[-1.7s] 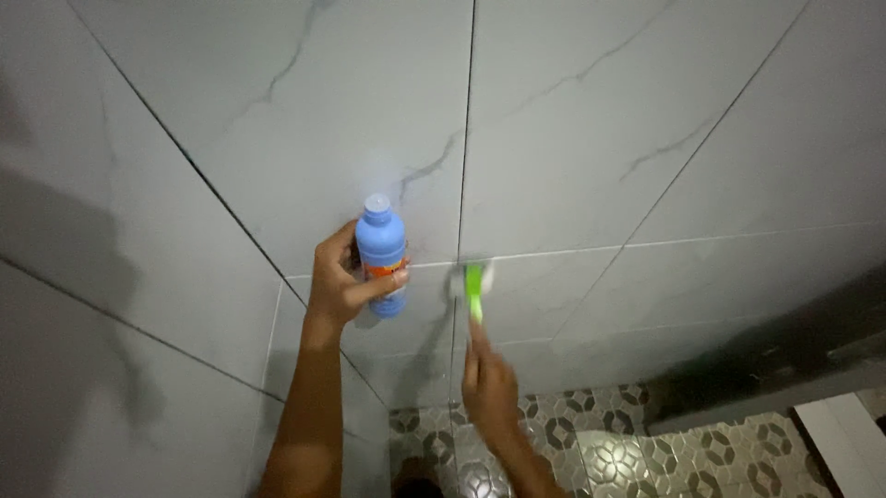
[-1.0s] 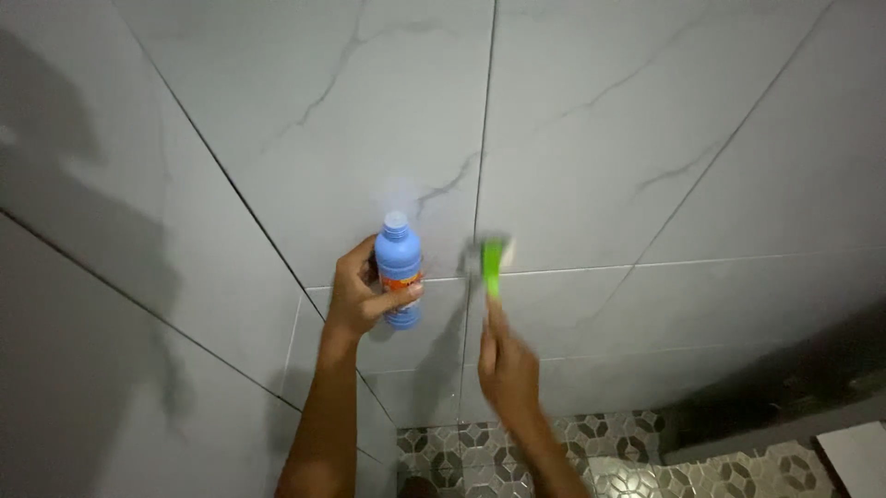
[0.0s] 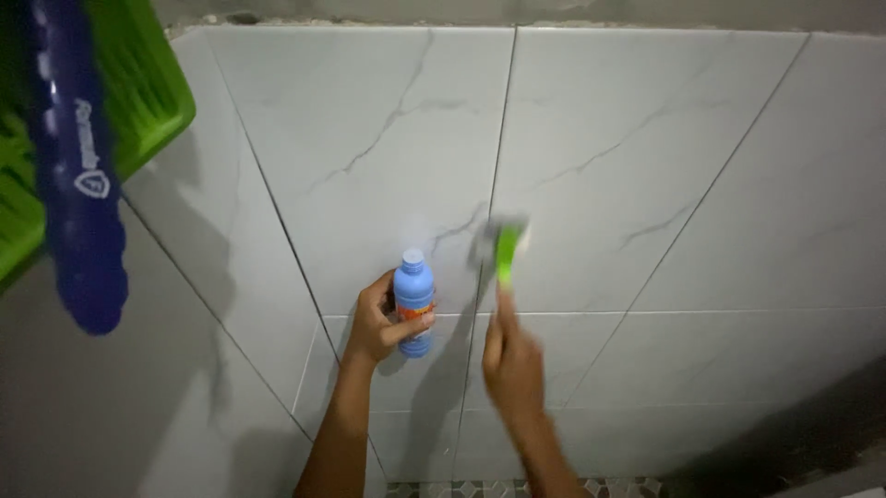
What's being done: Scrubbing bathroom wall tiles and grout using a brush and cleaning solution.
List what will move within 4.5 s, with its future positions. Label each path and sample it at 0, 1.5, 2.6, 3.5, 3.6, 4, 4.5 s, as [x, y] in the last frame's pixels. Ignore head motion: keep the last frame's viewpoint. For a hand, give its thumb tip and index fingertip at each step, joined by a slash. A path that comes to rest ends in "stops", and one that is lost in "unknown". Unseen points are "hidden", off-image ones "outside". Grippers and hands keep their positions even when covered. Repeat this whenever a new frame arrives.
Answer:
green scrub brush with white bristles: [505, 263] [487, 374] [548, 261] [492, 315] [508, 249] [483, 356] [520, 233]
right hand: [494, 322]/[506, 285] [483, 425]/[491, 389] [539, 319]/[548, 287] [481, 372]/[493, 337] [492, 306]/[508, 269] [481, 398]/[491, 364] [512, 296]/[523, 260]

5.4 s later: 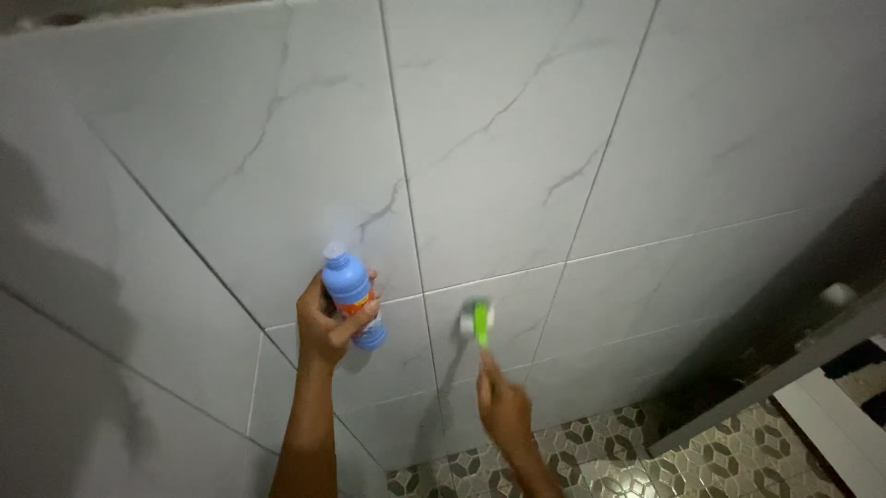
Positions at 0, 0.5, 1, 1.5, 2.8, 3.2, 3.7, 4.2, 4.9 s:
blue cleaner bottle with orange label: [353, 296] [354, 295] [357, 297] [358, 290] [376, 275] [367, 269] [375, 274] [393, 271] [354, 285]
green scrub brush with white bristles: [482, 331] [498, 307] [522, 200] [539, 171] [541, 182] [521, 300] [539, 334] [549, 263] [526, 307]
left hand: [374, 303]/[358, 272] [378, 301]/[361, 274] [378, 302]/[363, 273] [375, 292]/[364, 262] [406, 268]/[396, 264] [396, 266]/[382, 254] [404, 271]/[392, 259] [417, 261]/[402, 249] [382, 273]/[369, 265]
right hand: [481, 377]/[486, 350] [498, 353]/[503, 328] [518, 264]/[524, 232] [525, 244]/[535, 208] [534, 247]/[540, 213] [519, 345]/[522, 318] [549, 331]/[551, 309] [559, 300]/[550, 287] [535, 347]/[533, 324]

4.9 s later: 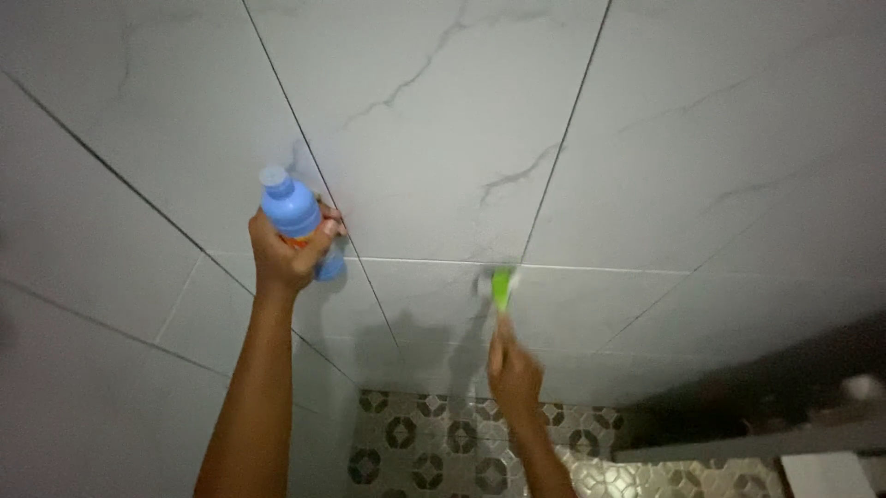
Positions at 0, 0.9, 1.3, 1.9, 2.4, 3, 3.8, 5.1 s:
blue cleaner bottle with orange label: [302, 225] [334, 224] [334, 223] [317, 194] [389, 28] outside outside outside
green scrub brush with white bristles: [501, 296] [568, 231] [505, 307] [519, 239] [550, 128] [431, 55] outside [748, 13]
left hand: [336, 221]/[325, 209] [363, 222]/[355, 200] [364, 223]/[360, 206] [351, 210]/[327, 170] [350, 100]/[351, 50] [280, 8]/outside outside outside
right hand: [497, 339]/[503, 316] [551, 285]/[565, 256] [530, 300]/[548, 272] [506, 294]/[522, 263] [519, 207]/[544, 164] [439, 160]/[446, 109] [523, 99]/[549, 51] [646, 124]/[691, 71]

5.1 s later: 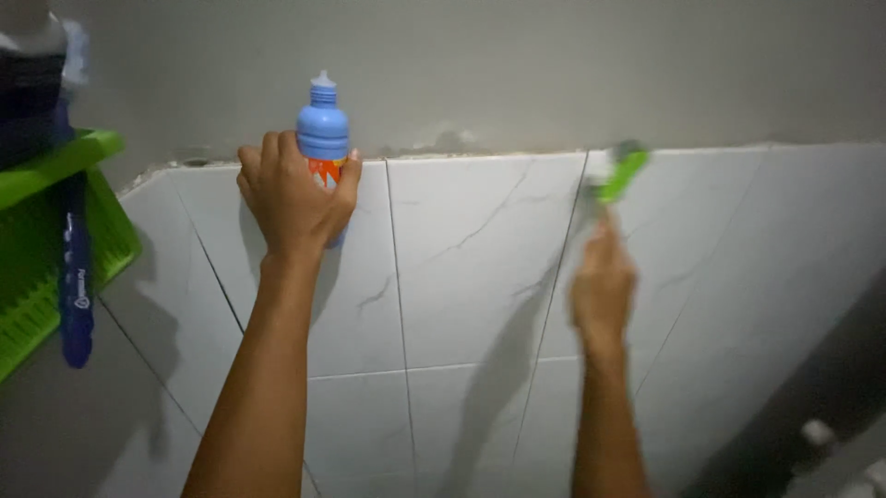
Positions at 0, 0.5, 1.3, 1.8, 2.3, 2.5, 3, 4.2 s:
blue cleaner bottle with orange label: [324, 159] [327, 160] [341, 174] [338, 175] [338, 176] [346, 175] [359, 183] [353, 183]
green scrub brush with white bristles: [619, 184] [414, 253] [428, 301] [433, 300] [442, 257] [447, 277] [468, 313] [498, 327]
left hand: [356, 162]/[315, 153] [360, 163]/[315, 150] [367, 182]/[327, 157] [365, 180]/[326, 163] [363, 179]/[320, 160] [368, 180]/[327, 163] [373, 184]/[337, 160] [369, 188]/[335, 170]
right hand: [593, 236]/[604, 211] [416, 323]/[421, 276] [427, 355]/[431, 318] [433, 356]/[438, 316] [442, 318]/[446, 277] [447, 331]/[450, 296] [463, 361]/[471, 326] [495, 364]/[504, 333]

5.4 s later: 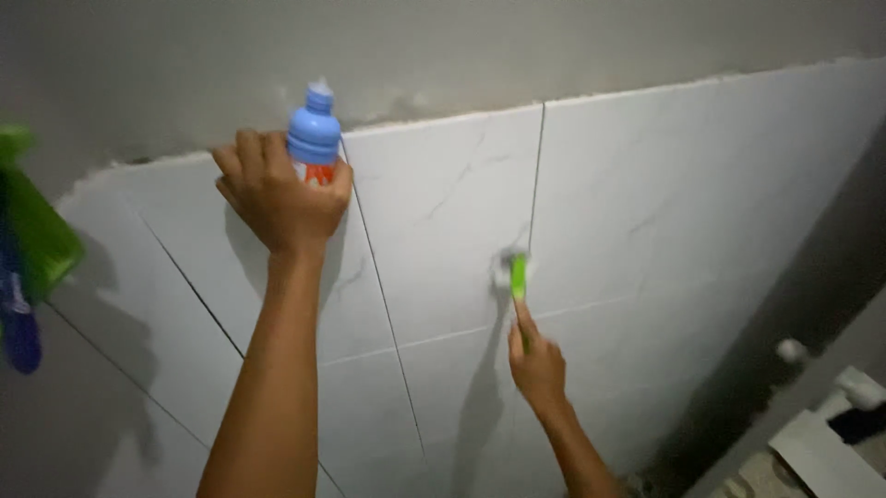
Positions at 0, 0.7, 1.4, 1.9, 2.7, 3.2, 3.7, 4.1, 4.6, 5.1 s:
green scrub brush with white bristles: [519, 281] [515, 278] [534, 221] [524, 283] [512, 199] [499, 244] [481, 268] [493, 119] [472, 119] [429, 207]
left hand: [332, 158]/[294, 147] [325, 167]/[290, 151] [325, 171]/[291, 154] [325, 166]/[282, 144] [326, 175]/[286, 146] [328, 176]/[287, 144] [326, 170]/[286, 141] [329, 169]/[288, 133] [329, 168]/[283, 132] [330, 177]/[279, 131]
right hand: [513, 324]/[522, 288] [517, 318]/[519, 289] [530, 271]/[536, 239] [524, 319]/[527, 292] [516, 257]/[518, 230] [506, 298]/[507, 271] [490, 310]/[496, 283] [490, 187]/[493, 144] [474, 188]/[477, 148] [436, 266]/[441, 236]

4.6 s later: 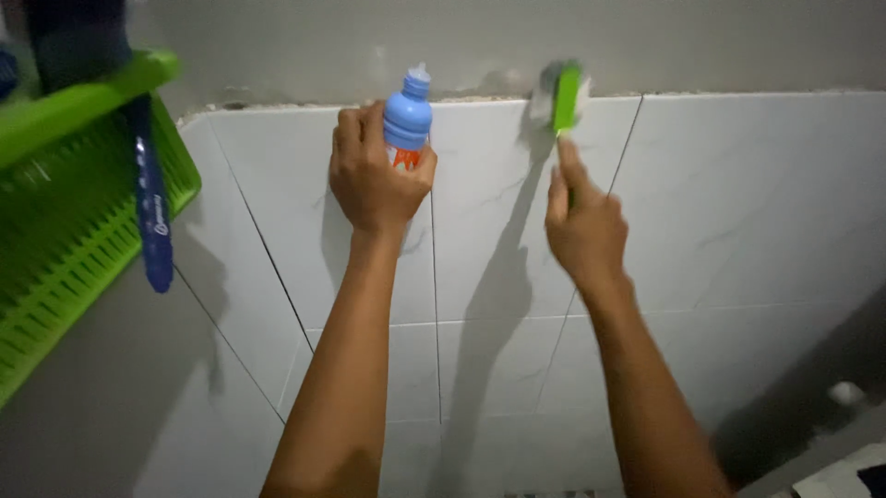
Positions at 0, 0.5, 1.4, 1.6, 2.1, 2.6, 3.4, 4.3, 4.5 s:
blue cleaner bottle with orange label: [404, 141] [405, 147] [405, 146] [405, 152] [407, 181] [402, 203] [402, 208] stops
green scrub brush with white bristles: [565, 108] [501, 194] [465, 214] [464, 245] [466, 307] [472, 219] [468, 362] [485, 224] [490, 227]
left hand: [419, 144]/[384, 106] [419, 153]/[381, 104] [414, 157]/[390, 112] [411, 159]/[388, 112] [414, 185]/[381, 137] [418, 198]/[380, 175] [418, 203]/[383, 180] stops
right hand: [558, 179]/[565, 138] [502, 254]/[510, 224] [462, 276]/[467, 235] [463, 300]/[465, 263] [466, 358]/[471, 324] [473, 278]/[475, 240] [466, 397]/[472, 368] [480, 272]/[486, 243] [489, 283]/[494, 253]

